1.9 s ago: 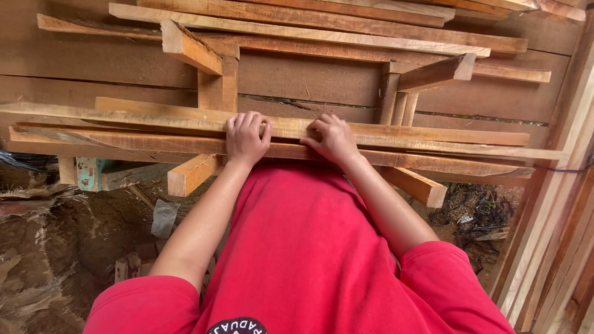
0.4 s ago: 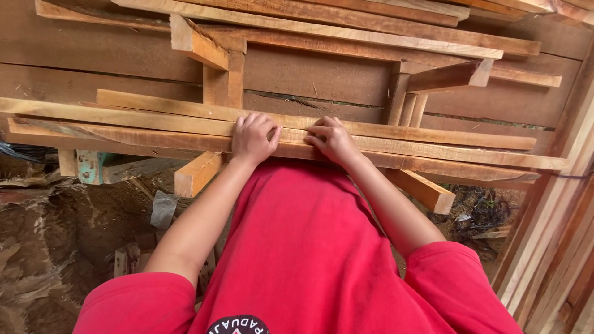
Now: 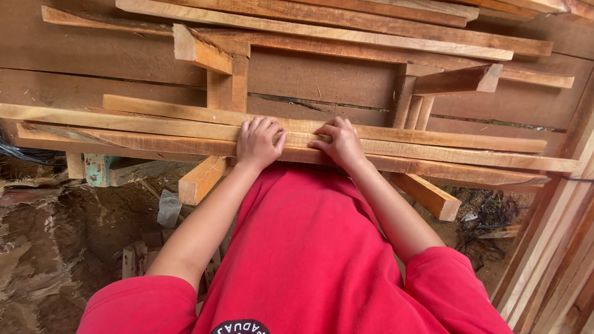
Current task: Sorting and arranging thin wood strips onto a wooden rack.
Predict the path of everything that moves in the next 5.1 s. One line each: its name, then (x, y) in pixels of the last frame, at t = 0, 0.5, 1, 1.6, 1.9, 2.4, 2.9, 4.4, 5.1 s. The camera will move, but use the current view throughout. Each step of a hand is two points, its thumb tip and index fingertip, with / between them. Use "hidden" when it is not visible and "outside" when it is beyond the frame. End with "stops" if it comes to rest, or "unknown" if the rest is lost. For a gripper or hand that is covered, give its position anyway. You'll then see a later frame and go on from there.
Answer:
long pale wood strip with bark edge: (292, 139) (298, 143) (294, 151) (295, 150) (297, 150) (295, 152) (292, 152) (292, 147) (292, 147)
left hand: (284, 134)/(281, 130) (291, 142)/(287, 138) (292, 157)/(285, 146) (294, 147)/(293, 143) (295, 150)/(292, 145) (290, 174)/(300, 144) (286, 171)/(297, 143) (287, 123)/(285, 128) outside
right hand: (312, 145)/(316, 135) (310, 153)/(317, 138) (306, 153)/(310, 146) (311, 153)/(312, 148) (312, 144)/(314, 141) (308, 137)/(313, 136) (302, 140)/(314, 137) (311, 126)/(317, 135) outside

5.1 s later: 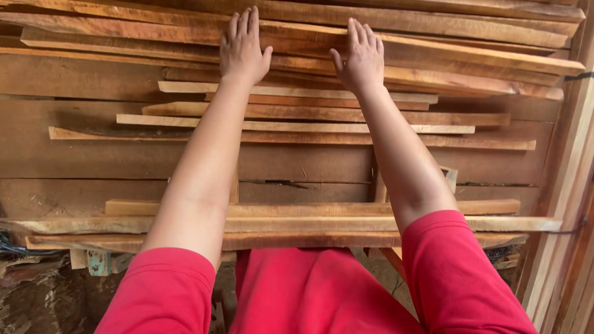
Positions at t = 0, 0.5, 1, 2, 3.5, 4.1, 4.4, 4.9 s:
orange wood strip with dark marks: (297, 33) (297, 37) (317, 145) (291, 173) (292, 194) stops
left hand: (268, 47)/(251, 7) (255, 45)/(251, 29) (269, 155)/(254, 141) (266, 177)/(264, 170) (281, 199)/(273, 185) (288, 195)/(284, 184) (290, 199)/(284, 185) (289, 200)/(285, 179)
right hand: (333, 49)/(354, 19) (335, 51)/(345, 32) (387, 164)/(389, 141) (333, 188)/(336, 176) (317, 205)/(325, 192) (319, 203)/(323, 191) (319, 205)/(323, 193) (323, 204)/(326, 192)

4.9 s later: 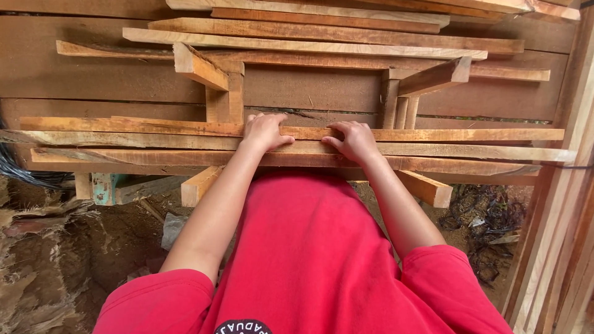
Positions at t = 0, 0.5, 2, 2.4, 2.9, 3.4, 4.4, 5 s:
left hand: (292, 139)/(287, 121) (292, 140)/(287, 130) (293, 151)/(284, 129) (297, 151)/(284, 129) (294, 145)/(283, 133) (295, 140)/(281, 122) (292, 135)/(278, 121) (295, 135)/(281, 121)
right hand: (327, 139)/(329, 128) (323, 141)/(325, 129) (316, 143)/(321, 131) (314, 142)/(321, 133) (315, 142)/(321, 132) (313, 137)/(323, 126) (315, 134)/(324, 123) (317, 135)/(325, 123)

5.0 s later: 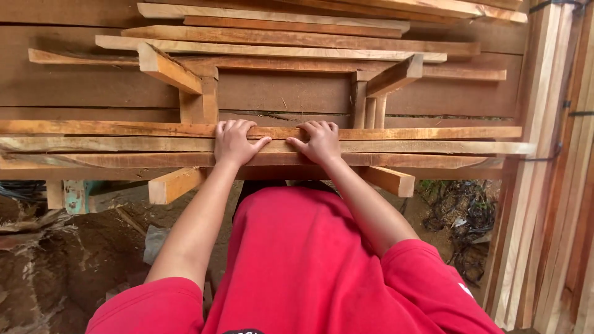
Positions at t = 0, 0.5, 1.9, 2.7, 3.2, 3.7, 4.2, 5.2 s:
orange wood strip with dark marks: (274, 133) (272, 137) (277, 135) (275, 112) stops
left hand: (268, 140)/(255, 127) (267, 144)/(255, 130) (265, 124)/(255, 131) outside outside outside outside outside
right hand: (290, 140)/(297, 128) (289, 143)/(296, 132) (288, 129)/(299, 133) outside outside outside outside outside

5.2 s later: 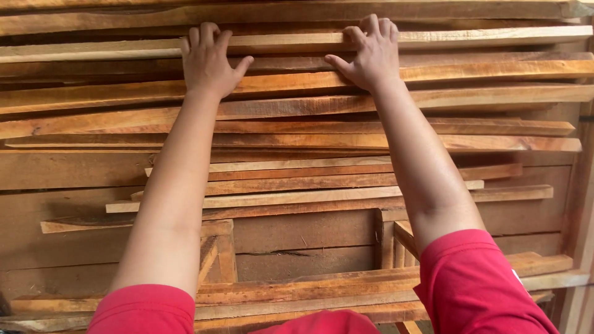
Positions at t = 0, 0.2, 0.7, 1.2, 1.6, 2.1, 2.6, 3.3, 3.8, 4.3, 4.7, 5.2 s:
long cream wood strip: (292, 42) (292, 48) (299, 120) outside (305, 275) (295, 257) (291, 263) (297, 282) (297, 291) (297, 290) (297, 286) (298, 280)
left hand: (251, 55)/(226, 33) (253, 56)/(224, 42) (264, 127)/(230, 115) outside (293, 279)/(276, 258) (279, 252)/(270, 239) (293, 283)/(275, 258) (291, 286)/(280, 270) (289, 302)/(281, 288) (289, 299)/(281, 285) (289, 297)/(280, 283) (288, 303)/(284, 281)
right hand: (325, 54)/(351, 28) (326, 54)/(356, 40) (325, 134)/(343, 96) outside (324, 293)/(329, 267) (311, 269)/(323, 252) (305, 270)/(322, 253) (311, 300)/(319, 287) (315, 301)/(318, 291) (309, 308)/(316, 294) (309, 306)/(317, 292) (312, 312)/(314, 291)

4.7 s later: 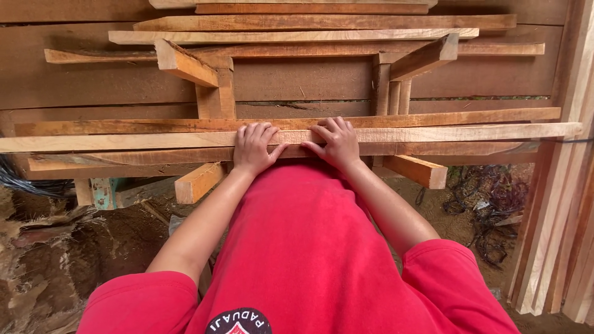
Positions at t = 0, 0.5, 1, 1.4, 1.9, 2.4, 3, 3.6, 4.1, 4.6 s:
orange-brown wood strip: hidden hidden hidden hidden hidden outside outside outside (323, 93) (299, 92)
left hand: (286, 145)/(277, 130) (285, 159)/(280, 126) (281, 161)/(278, 129) (281, 161)/(277, 117) (298, 97)/(289, 92) outside outside outside (279, 107)/(267, 96) (260, 103)/(258, 86)
right hand: (305, 142)/(313, 129) (309, 159)/(309, 126) (303, 124)/(306, 114) (301, 122)/(299, 119) (301, 91)/(304, 87) outside outside outside (378, 103)/(386, 92) (332, 101)/(337, 91)

